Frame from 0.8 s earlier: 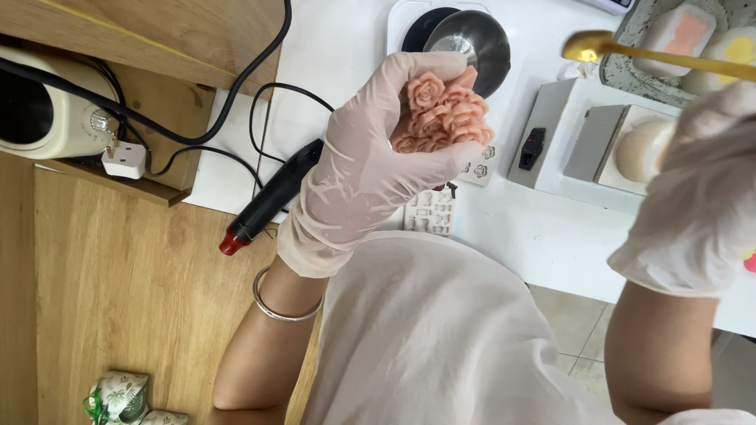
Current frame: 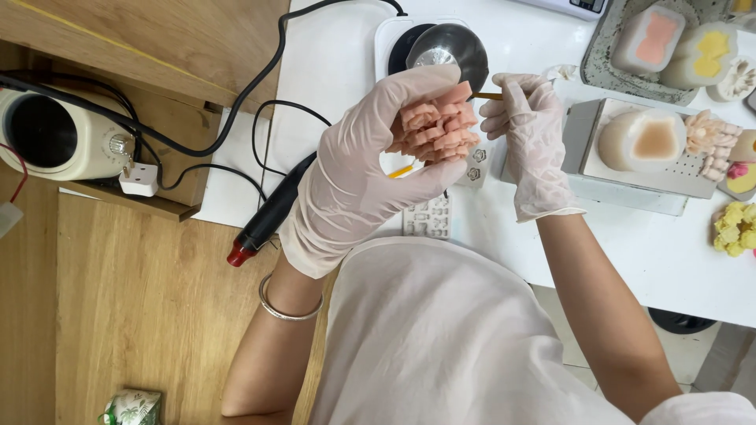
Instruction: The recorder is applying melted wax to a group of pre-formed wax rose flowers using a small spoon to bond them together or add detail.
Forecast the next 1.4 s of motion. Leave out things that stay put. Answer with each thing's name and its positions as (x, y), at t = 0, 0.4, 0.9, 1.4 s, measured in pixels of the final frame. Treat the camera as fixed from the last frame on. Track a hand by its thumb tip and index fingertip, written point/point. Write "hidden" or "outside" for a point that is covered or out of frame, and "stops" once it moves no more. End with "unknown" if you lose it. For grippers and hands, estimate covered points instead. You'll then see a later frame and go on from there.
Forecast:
pink wax rose cluster: (436, 125) (421, 121) (451, 129) (495, 147)
left hand: (461, 162)/(442, 90) (434, 134)/(424, 82) (437, 119)/(459, 94) (473, 131)/(496, 117)
right hand: (510, 79)/(501, 81) (527, 85)/(535, 71) (585, 118)/(584, 92) (556, 156)/(527, 106)

